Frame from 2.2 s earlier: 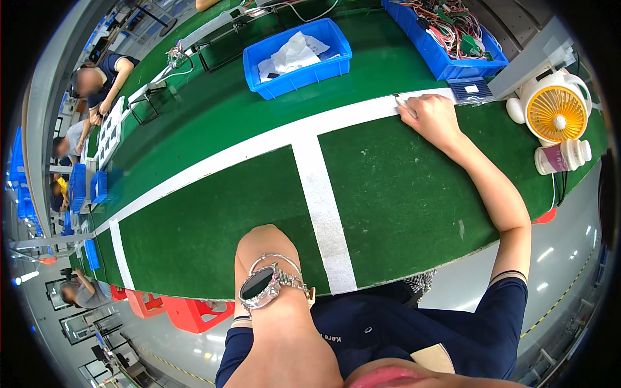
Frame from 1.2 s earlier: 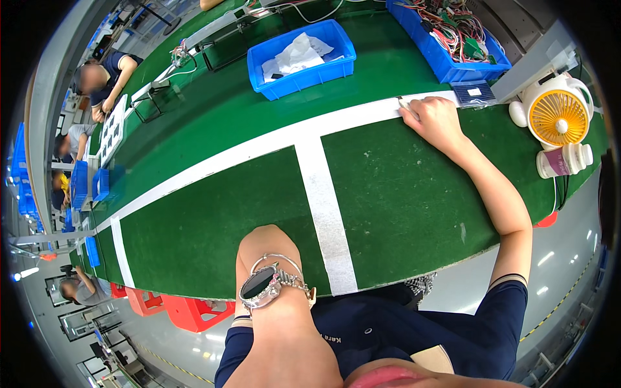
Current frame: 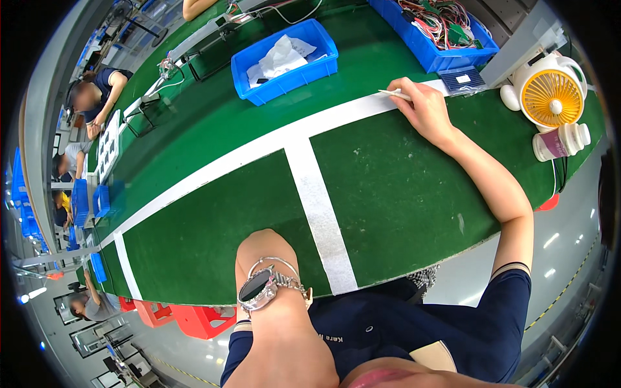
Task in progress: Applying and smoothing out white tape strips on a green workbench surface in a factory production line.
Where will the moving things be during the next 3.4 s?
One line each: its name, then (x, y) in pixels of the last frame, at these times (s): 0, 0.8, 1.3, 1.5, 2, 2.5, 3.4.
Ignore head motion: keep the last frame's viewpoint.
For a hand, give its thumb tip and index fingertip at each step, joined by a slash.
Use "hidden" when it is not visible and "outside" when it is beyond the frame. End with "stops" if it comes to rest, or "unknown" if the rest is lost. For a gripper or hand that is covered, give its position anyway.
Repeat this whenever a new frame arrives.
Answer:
small white scraper with dark tip: (395, 94) (381, 100) (381, 98) (379, 98) (385, 94) (400, 91) (385, 96)
right hand: (393, 98)/(395, 89) (396, 109)/(388, 102) (398, 109)/(384, 96) (399, 110)/(383, 96) (402, 109)/(391, 93) (412, 107)/(412, 102) (394, 110)/(389, 98)

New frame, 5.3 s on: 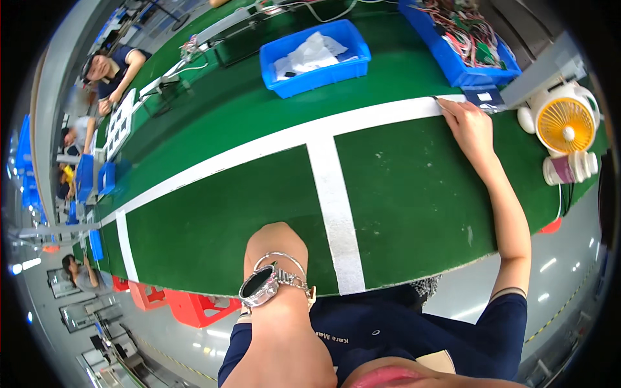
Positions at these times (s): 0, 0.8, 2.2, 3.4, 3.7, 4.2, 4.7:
small white scraper with dark tip: (439, 101) (436, 99) (449, 98) (432, 100) (449, 97) (421, 101) (449, 98)
right hand: (445, 112)/(443, 102) (442, 109)/(439, 98) (451, 102)/(458, 101) (433, 109)/(442, 107) (451, 104)/(457, 103) (427, 109)/(433, 106) (453, 104)/(459, 104)

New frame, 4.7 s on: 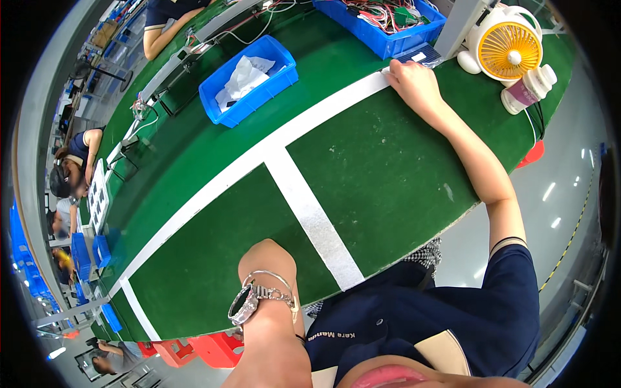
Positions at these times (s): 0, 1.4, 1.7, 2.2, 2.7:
small white scraper with dark tip: (385, 72) (371, 78) (377, 79) (380, 75) (382, 75)
right hand: (391, 76)/(396, 74) (374, 84)/(382, 83) (380, 82)/(388, 81) (383, 79)/(393, 79) (386, 80)/(394, 78)

